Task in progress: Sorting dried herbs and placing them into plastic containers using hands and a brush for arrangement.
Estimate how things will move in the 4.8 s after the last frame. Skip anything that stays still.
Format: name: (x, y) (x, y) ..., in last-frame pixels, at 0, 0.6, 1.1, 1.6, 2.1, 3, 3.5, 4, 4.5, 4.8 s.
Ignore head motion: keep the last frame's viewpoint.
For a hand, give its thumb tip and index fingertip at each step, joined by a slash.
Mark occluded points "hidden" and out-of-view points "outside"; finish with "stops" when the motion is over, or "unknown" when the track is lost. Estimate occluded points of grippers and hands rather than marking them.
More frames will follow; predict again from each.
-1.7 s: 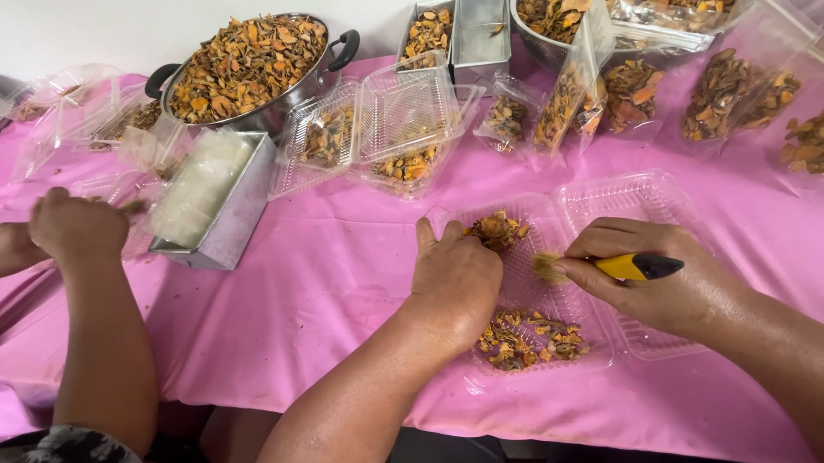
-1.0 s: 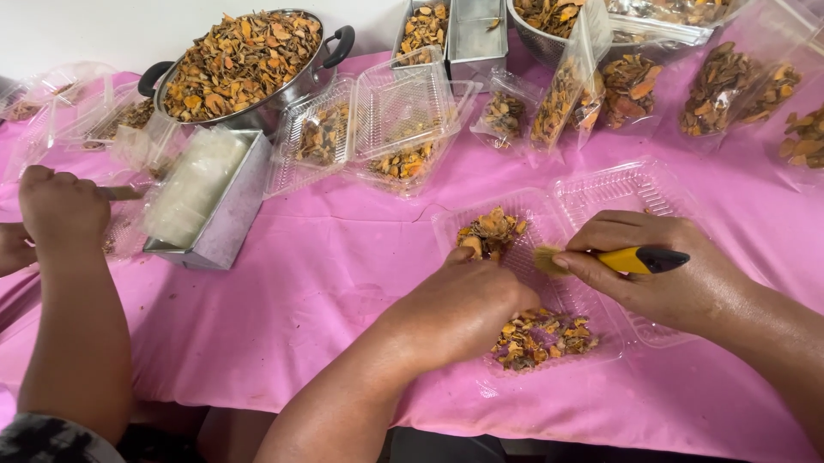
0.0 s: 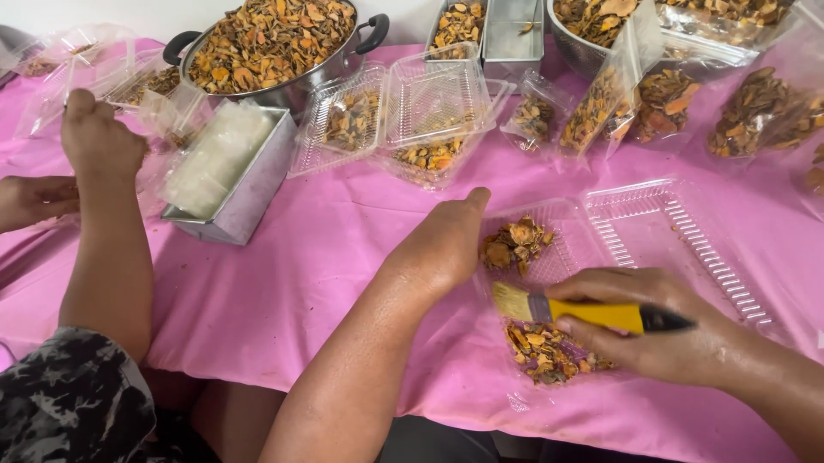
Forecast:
yellow-handled paintbrush: (592, 313) (637, 321) (617, 322) (691, 269) (708, 226) (660, 270) (659, 237) (653, 238) (709, 220) (733, 221)
pinch of dried orange herb slices: hidden hidden hidden hidden hidden hidden hidden hidden (561, 308) (543, 287)
left hand: (442, 247)/(484, 197) (445, 246)/(487, 197) (446, 249)/(485, 197) (468, 240)/(499, 203) (549, 346)/(627, 361) (564, 388)/(562, 391) (533, 333)/(549, 335) (536, 337)/(559, 356) (545, 310)/(534, 315) (550, 306)/(562, 280)
right hand: (568, 328)/(547, 302) (592, 336)/(574, 324) (585, 335)/(571, 324) (639, 286)/(630, 286) (659, 220)/(654, 217) (621, 280)/(612, 275) (637, 238)/(653, 258) (631, 242)/(641, 252) (661, 223)/(656, 220) (683, 222)/(668, 216)

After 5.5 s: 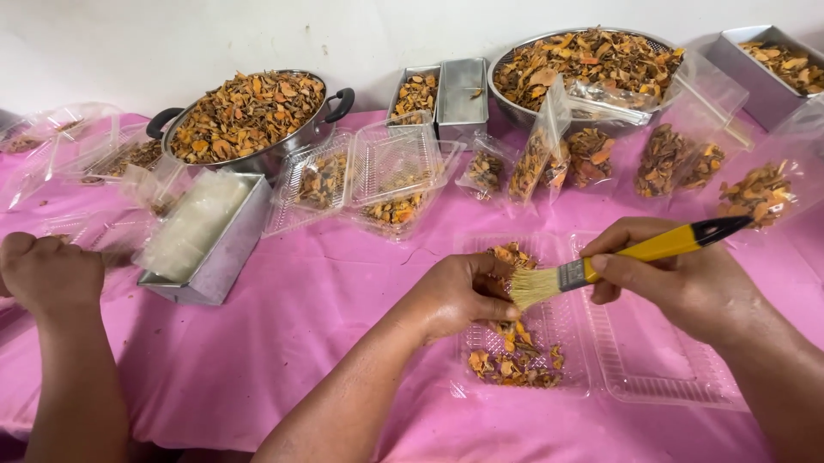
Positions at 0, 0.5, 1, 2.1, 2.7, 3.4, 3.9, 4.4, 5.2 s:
yellow-handled paintbrush: (624, 256) (620, 269) (632, 265) (649, 220) (635, 233) (591, 264) stops
pinch of dried orange herb slices: (500, 288) (498, 275) (491, 273) (492, 251) hidden hidden hidden hidden hidden
left hand: (512, 318)/(520, 281) (500, 273)/(501, 248) (495, 267)/(499, 244) (498, 231)/(510, 225) (497, 293)/(524, 278) (517, 348)/(546, 342) (512, 356)/(544, 364) (512, 369)/(549, 387) (488, 355)/(517, 366)
right hand: (598, 267)/(582, 267) (590, 272)/(576, 269) (595, 273)/(577, 259) (616, 216)/(610, 222) (609, 237)/(602, 239) (563, 273)/(573, 274) (581, 272)/(577, 279) stops

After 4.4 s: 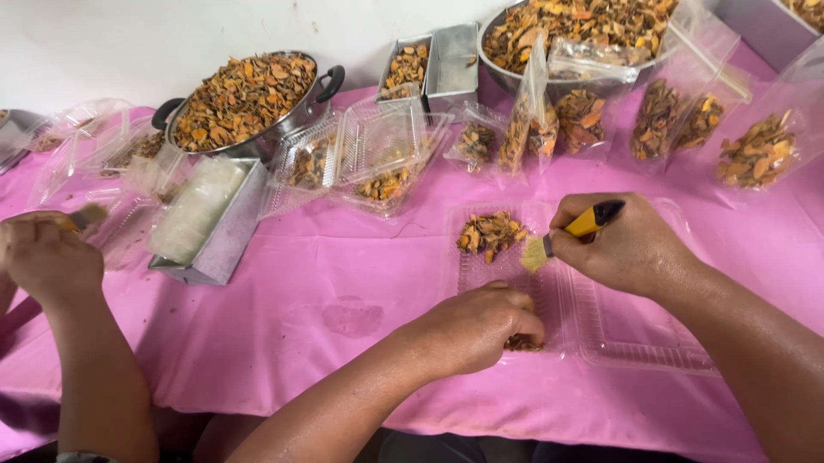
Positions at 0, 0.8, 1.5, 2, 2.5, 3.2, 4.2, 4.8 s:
yellow-handled paintbrush: (574, 230) (572, 228) (571, 228) (585, 217) (590, 257) (592, 260) (629, 177) (630, 178)
pinch of dried orange herb slices: hidden hidden hidden (490, 299) (483, 284) (483, 284) (497, 211) (504, 224)
left hand: (494, 334)/(528, 350) (471, 321)/(500, 331) (470, 325)/(519, 324) (485, 309)/(498, 294) (489, 292)/(491, 284) (482, 291)/(483, 281) (501, 221)/(502, 216) (471, 218)/(495, 219)
right hand: (558, 240)/(555, 249) (555, 238)/(552, 246) (553, 235)/(548, 242) (563, 225)/(554, 228) (560, 271)/(547, 273) (558, 270)/(544, 272) (600, 178)/(592, 180) (603, 180)/(591, 182)

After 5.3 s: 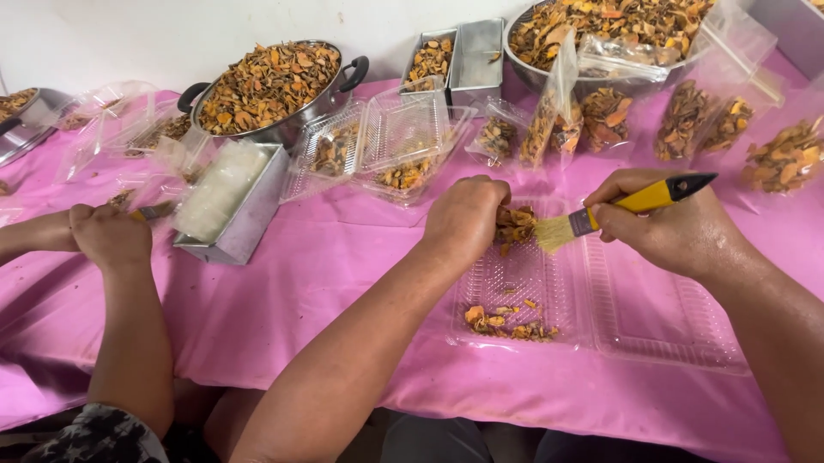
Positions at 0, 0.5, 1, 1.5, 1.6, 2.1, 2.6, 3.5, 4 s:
yellow-handled paintbrush: (622, 208) (587, 244) (585, 245) (586, 248) (585, 249) (585, 248) (583, 248) (583, 246) (603, 229)
left hand: (495, 215)/(505, 211) (487, 312)/(500, 321) (492, 314)/(524, 326) (488, 321)/(536, 338) (487, 317)/(548, 330) (487, 324)/(515, 341) (458, 321)/(513, 332) (460, 318)/(467, 323) (484, 309)/(482, 312)
right hand: (601, 215)/(588, 216) (562, 250)/(557, 252) (565, 251)/(555, 252) (565, 254)/(556, 255) (566, 254)/(554, 256) (565, 256)/(554, 257) (565, 255)/(553, 256) (565, 254)/(552, 254) (576, 237)/(563, 237)

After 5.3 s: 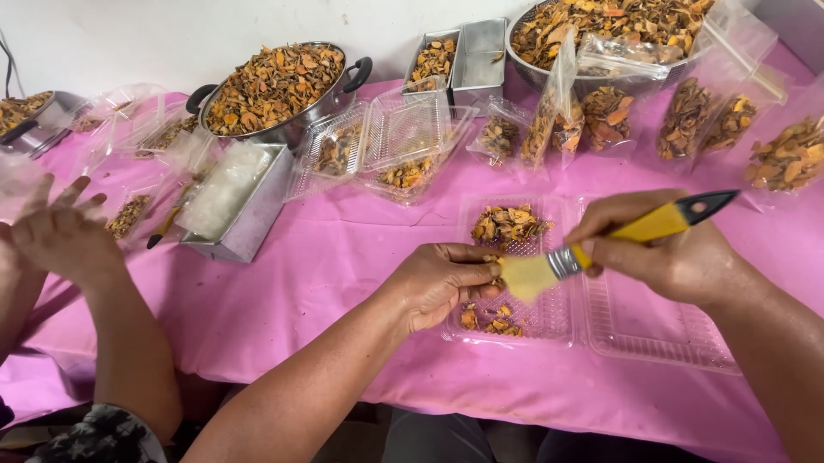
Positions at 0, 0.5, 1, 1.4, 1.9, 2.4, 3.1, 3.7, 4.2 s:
yellow-handled paintbrush: (615, 239) (593, 248) (646, 197) (690, 163) (683, 169) (675, 172) (667, 178) (585, 267) (579, 264)
open clear plastic clamshell container: (577, 270) (577, 270) (577, 270) (577, 270) (577, 270) (577, 270) (577, 270) (577, 270) (559, 266)
pinch of dried orange herb slices: (496, 271) (485, 276) (498, 248) (537, 212) hidden hidden hidden hidden hidden
left hand: (497, 273)/(501, 263) (490, 271)/(496, 258) (498, 252)/(501, 234) (537, 201)/(553, 195) (533, 214)/(529, 222) (539, 203)/(532, 216) (508, 222)/(526, 215) (467, 333)/(474, 324) (470, 366)/(483, 353)
right hand: (584, 250)/(565, 247) (568, 256)/(551, 249) (614, 201)/(604, 205) (657, 158)/(645, 165) (651, 162)/(640, 169) (642, 168)/(631, 174) (633, 180)/(618, 182) (567, 275)/(557, 276) (564, 273)/(555, 278)

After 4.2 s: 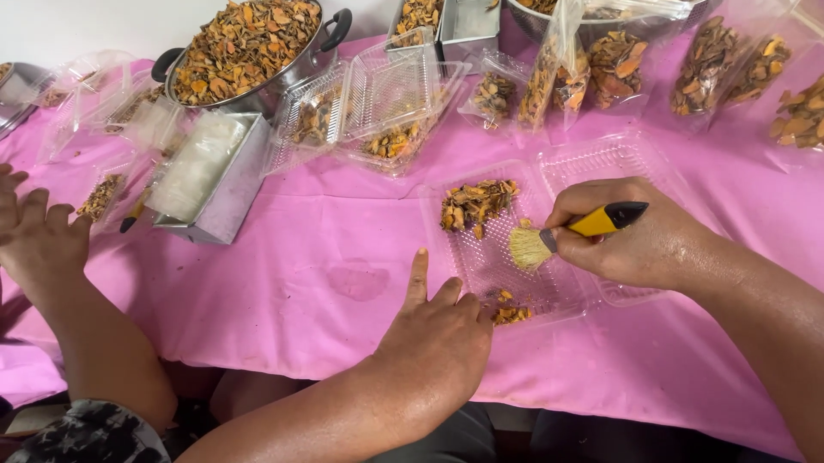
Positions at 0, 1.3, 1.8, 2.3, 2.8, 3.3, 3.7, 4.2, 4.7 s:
yellow-handled paintbrush: (579, 229) (575, 233) (576, 233) (575, 233) (574, 233) (575, 232) (577, 232) (574, 232) (622, 188)
pinch of dried orange herb slices: hidden hidden hidden hidden hidden hidden hidden (480, 299) (487, 247)
left hand: (462, 340)/(476, 326) (467, 305)/(532, 300) (457, 314)/(511, 328) (455, 307)/(521, 315) (436, 305)/(453, 322) (436, 313)/(455, 327) (450, 308)/(452, 316) (464, 296)/(460, 306) (494, 245)/(498, 233)
right hand: (562, 239)/(552, 245) (558, 241)/(546, 247) (560, 243)/(545, 245) (559, 243)/(545, 243) (559, 242)/(542, 242) (557, 242)/(544, 243) (557, 243)/(544, 245) (553, 243)/(542, 241) (575, 193)/(566, 185)

